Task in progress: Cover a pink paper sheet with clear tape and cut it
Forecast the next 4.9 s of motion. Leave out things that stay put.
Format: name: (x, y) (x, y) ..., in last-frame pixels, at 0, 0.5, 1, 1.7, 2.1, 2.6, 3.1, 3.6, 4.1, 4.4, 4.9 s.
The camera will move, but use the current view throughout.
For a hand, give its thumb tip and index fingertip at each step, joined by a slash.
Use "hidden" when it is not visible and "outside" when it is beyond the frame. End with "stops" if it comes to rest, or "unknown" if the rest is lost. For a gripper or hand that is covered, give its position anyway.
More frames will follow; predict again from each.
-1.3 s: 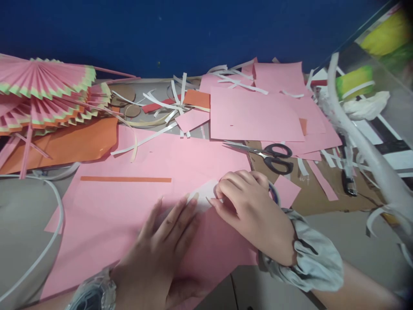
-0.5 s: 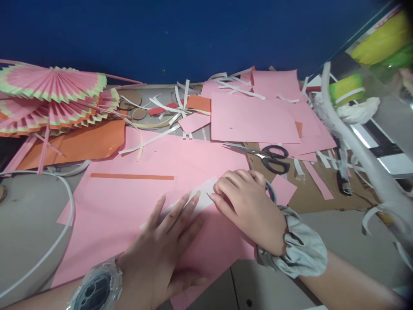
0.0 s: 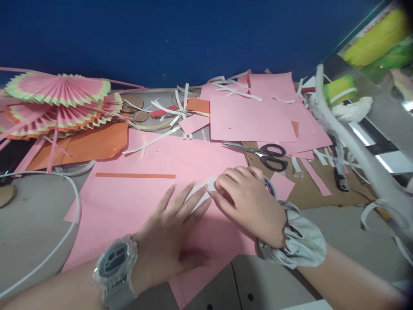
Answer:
pink paper sheet with white tape strips: (200, 239) (193, 248) (195, 243) (195, 243) (195, 243) (195, 243) (195, 243) (195, 243) (192, 249) (190, 254) (192, 262)
left hand: (211, 262)/(210, 202) (208, 265)/(207, 207) (206, 263)/(207, 207) (206, 271)/(209, 214) (204, 271)/(206, 211) (207, 277)/(204, 213) (203, 273)/(206, 210) (207, 276)/(205, 211) (208, 275)/(205, 209) (203, 243)/(201, 193) (210, 220)/(198, 197)
right hand: (215, 189)/(223, 193) (216, 198)/(225, 200) (218, 194)/(225, 199) (220, 192)/(223, 199) (221, 193)/(224, 199) (221, 193)/(225, 199) (221, 193)/(224, 200) (220, 194)/(222, 200) (218, 196)/(219, 202) (217, 195)/(221, 200) (221, 203)/(224, 207)

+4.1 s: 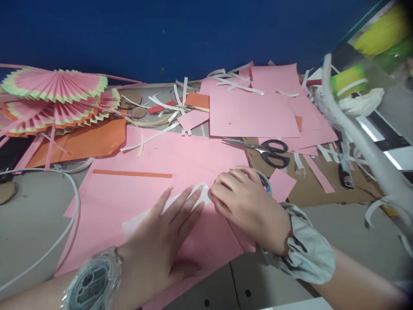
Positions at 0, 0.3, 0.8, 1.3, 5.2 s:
pink paper sheet with white tape strips: (190, 245) (187, 251) (189, 260) (192, 265) (198, 246)
thin tape roll: (264, 181) (266, 182) (264, 182) (241, 198) (221, 193)
left hand: (206, 271)/(203, 206) (200, 240)/(199, 190) (207, 217)/(196, 194) (218, 225)/(207, 219) (207, 196)/(182, 211)
right hand: (216, 193)/(217, 199) (216, 192)/(220, 197) (219, 200)/(222, 204) (242, 167)/(231, 171) unknown

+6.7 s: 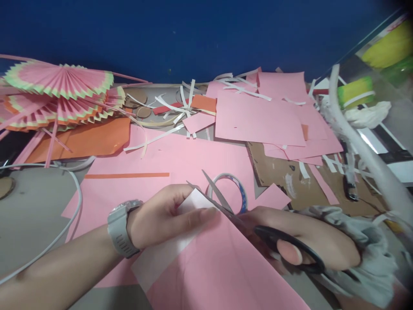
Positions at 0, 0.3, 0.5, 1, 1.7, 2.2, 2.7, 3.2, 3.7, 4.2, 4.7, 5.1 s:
pink paper sheet with white tape strips: (210, 265) (211, 277) (228, 307) outside (222, 287) (205, 264) (205, 264) (205, 264) (205, 264) (226, 242) (212, 229) (212, 229)
thin tape roll: (226, 195) (226, 195) (226, 195) (226, 195) (225, 189) (253, 170) (249, 173) (252, 172) (257, 168) (260, 165) (247, 173) (252, 169)
black-handled scissors: (255, 231) (263, 212) (261, 186) (263, 164) stops
left hand: (215, 214)/(190, 222) (217, 230)/(203, 232) (236, 305)/(219, 292) (200, 286)/(210, 298) unknown
right hand: (279, 233)/(240, 228) (259, 211)/(248, 220) (263, 200)/(251, 200) (276, 170)/(268, 157) (218, 206)/(221, 209) (257, 197)/(247, 199) (255, 195)/(245, 198) (257, 194)/(252, 197) (259, 188)/(255, 190) (263, 184)/(260, 186) (256, 197)/(244, 199) (257, 193)/(254, 196)

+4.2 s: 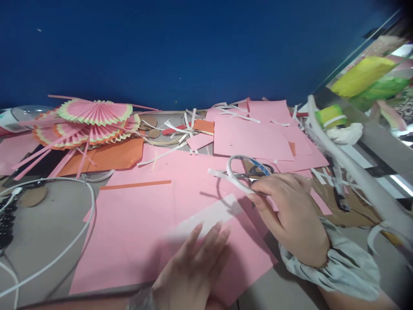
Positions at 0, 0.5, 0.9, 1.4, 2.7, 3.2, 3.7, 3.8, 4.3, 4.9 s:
pink paper sheet with white tape strips: (227, 250) (213, 239) stops
thin tape roll: (249, 177) (239, 183) (244, 179) (258, 181) (257, 188) stops
left hand: (227, 292)/(229, 247) (197, 199)/(190, 188) (195, 206)/(186, 217) (195, 218)/(186, 229) outside/(197, 237) outside/(211, 238) (196, 294)/(201, 236) (197, 299)/(201, 238) (196, 304)/(197, 241) (195, 301)/(193, 243)
right hand: (253, 193)/(251, 195) (248, 203)/(238, 205) (249, 200)/(247, 203) (250, 197)/(252, 185) (216, 213)/(221, 220) (201, 224)/(211, 228) (199, 224)/(207, 230) stops

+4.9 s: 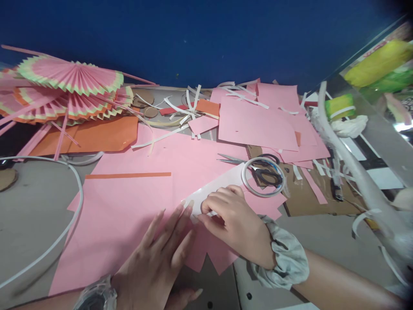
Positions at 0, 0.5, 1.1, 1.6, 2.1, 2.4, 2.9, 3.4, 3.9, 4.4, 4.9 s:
left hand: (196, 285)/(194, 230) (196, 283)/(192, 228) (201, 292)/(198, 230) (204, 297)/(198, 227) (198, 297)/(197, 229) (197, 287)/(196, 226) (200, 289)/(198, 221) (203, 292)/(196, 219) (200, 284)/(202, 223) (200, 287)/(202, 225) (200, 291)/(203, 221)
right hand: (201, 213)/(210, 220) (201, 213)/(209, 220) (202, 211)/(208, 218) (202, 211)/(209, 218) (202, 213)/(209, 219) (204, 212)/(210, 219) (208, 211)/(211, 218) (216, 202)/(217, 206) (216, 199)/(226, 204) (218, 197)/(225, 203) (219, 196)/(225, 202)

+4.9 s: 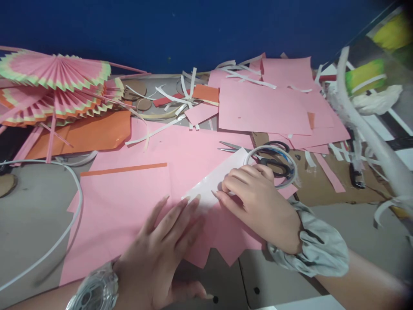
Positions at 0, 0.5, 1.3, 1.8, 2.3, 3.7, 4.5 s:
thin tape roll: (270, 167) (268, 167) (265, 165) (264, 166) (261, 166) (264, 168) (264, 168)
left hand: (204, 287)/(205, 217) (214, 280)/(214, 214) (216, 290)/(218, 209) (216, 284)/(216, 210) (217, 282)/(215, 212) (212, 279)/(209, 207) (213, 278)/(208, 209)

